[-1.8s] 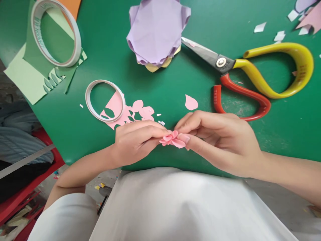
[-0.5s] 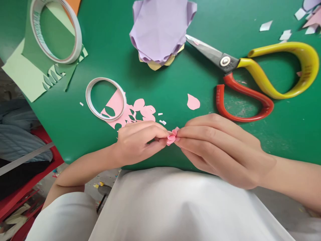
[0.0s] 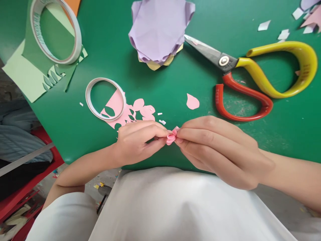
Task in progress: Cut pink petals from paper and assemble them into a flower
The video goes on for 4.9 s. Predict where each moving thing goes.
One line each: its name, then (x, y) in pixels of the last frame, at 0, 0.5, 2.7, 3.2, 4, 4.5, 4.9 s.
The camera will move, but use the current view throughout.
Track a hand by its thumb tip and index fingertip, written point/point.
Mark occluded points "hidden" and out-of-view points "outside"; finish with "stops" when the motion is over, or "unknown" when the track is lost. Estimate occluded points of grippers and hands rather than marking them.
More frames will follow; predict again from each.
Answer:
pink paper flower: (173, 136) (171, 133) (175, 150) (172, 135) (170, 133) (173, 133) (174, 134)
left hand: (169, 130)/(167, 141) (167, 131)/(170, 136) (168, 136)/(181, 140) (170, 135)/(177, 124) (177, 147)/(181, 126) (174, 139)/(178, 127) (176, 140)/(180, 128)
right hand: (181, 140)/(180, 150) (183, 140)/(185, 137) (189, 143)/(195, 159) (182, 130)/(191, 150) (180, 133)/(181, 138) (186, 127)/(179, 137) (182, 129)/(180, 134)

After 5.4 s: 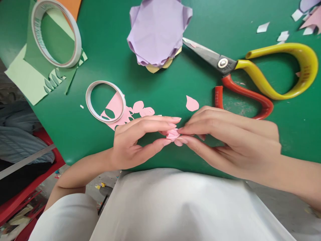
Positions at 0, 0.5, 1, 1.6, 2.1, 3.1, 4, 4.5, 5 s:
pink paper flower: (174, 136) (173, 136) (183, 143) (177, 157) (176, 147) (172, 144) (173, 147) (174, 150) (175, 154)
left hand: (172, 140)/(182, 128) (173, 141)/(184, 127) (166, 138)/(183, 125) (177, 155)/(170, 150) (172, 145)/(170, 146) (170, 139)/(171, 140) (170, 142)/(174, 144) (172, 147)/(175, 147) (173, 152)/(178, 153)
right hand: (181, 133)/(178, 140) (181, 132)/(180, 140) (181, 137)/(183, 144) (172, 150)/(178, 154) (173, 143)/(177, 144) (181, 140)/(182, 140) (178, 144)/(182, 147) (180, 146)/(186, 149) (188, 145)/(184, 152)

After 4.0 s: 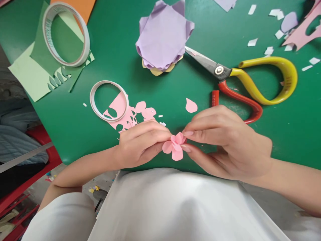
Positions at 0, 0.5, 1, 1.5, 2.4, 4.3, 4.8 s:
pink paper flower: (174, 145) (175, 148) (176, 152) (175, 152) (176, 148) (176, 138) (175, 137)
left hand: (171, 140)/(175, 142) (173, 145)/(176, 145) (174, 149)/(178, 150) (172, 147)/(176, 151) (171, 143)/(176, 148) (177, 141)/(165, 137) (174, 148)/(178, 124)
right hand: (178, 142)/(182, 145) (180, 144)/(186, 147) (188, 142)/(185, 148) (187, 142)/(183, 147) (184, 139)/(186, 150) unknown

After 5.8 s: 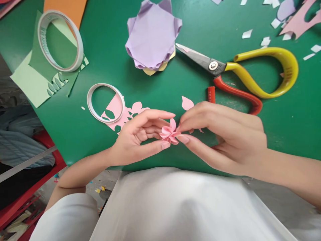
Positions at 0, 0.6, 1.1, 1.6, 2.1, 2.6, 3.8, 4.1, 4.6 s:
pink paper flower: (170, 133) (168, 134) (169, 134) (170, 135) (169, 132) (158, 134) (171, 163) (170, 143) (167, 116)
left hand: (170, 146)/(178, 118) (167, 136)/(174, 124) (171, 140)/(171, 130) (169, 142)/(176, 133) (169, 135)/(169, 122) (160, 143)/(156, 119) (171, 166)/(180, 156) (171, 147)/(176, 133) (147, 131)/(158, 107)
right hand: (176, 133)/(178, 137) (176, 133)/(176, 142) (180, 126)/(183, 139) (180, 126)/(181, 136) (186, 123)/(182, 126) (187, 106)/(197, 96) (185, 148)/(181, 157) (178, 136)/(177, 144) (178, 110)/(181, 116)

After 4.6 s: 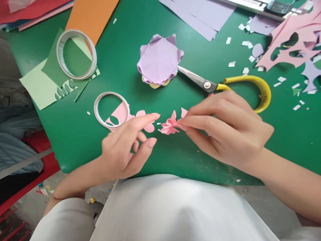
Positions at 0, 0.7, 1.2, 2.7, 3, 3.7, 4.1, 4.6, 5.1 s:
pink paper flower: (170, 125) (169, 111) (169, 111) (169, 111) (164, 112) (157, 127) stops
thin white tape roll: (111, 110) (106, 105) (116, 101) (121, 107) stops
scissors with red and yellow handles: (221, 90) (221, 94) (227, 91) (224, 92) (225, 73) stops
left hand: (151, 137)/(163, 116) (116, 115)/(118, 121) (134, 127)/(125, 109) (141, 115)/(144, 109) (147, 119)/(148, 114) (158, 134)/(161, 120) (158, 131)/(160, 126) (163, 138)/(156, 128) (164, 140)/(155, 127)
right hand: (179, 120)/(182, 125) (230, 105)/(236, 86) (230, 106)/(237, 89) (214, 103)/(227, 83) (171, 110)/(177, 116) (168, 128)/(165, 132) (168, 123)/(165, 129) stops

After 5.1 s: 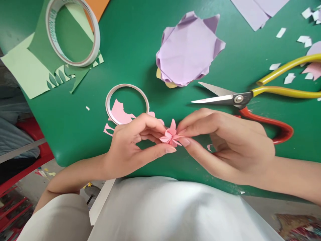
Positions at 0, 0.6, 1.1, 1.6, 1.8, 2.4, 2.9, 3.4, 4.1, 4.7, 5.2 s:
left hand: (178, 153)/(168, 137) (173, 144)/(177, 133) (172, 138)/(174, 137) (170, 137)/(173, 135) (168, 135)/(175, 130) (171, 137)/(175, 140) (172, 137)/(169, 137) (171, 136)/(165, 136) (169, 133)/(167, 134) (170, 136)/(169, 127) (171, 136)/(172, 126)
right hand: (182, 135)/(181, 144) (181, 141)/(177, 154) (181, 138)/(181, 148) (181, 137)/(182, 145) (183, 135)/(181, 145) (180, 133)/(177, 142) (178, 131)/(178, 139) (182, 128)/(184, 139) (184, 126)/(179, 135) (187, 126)/(191, 128) (184, 126)/(188, 134)

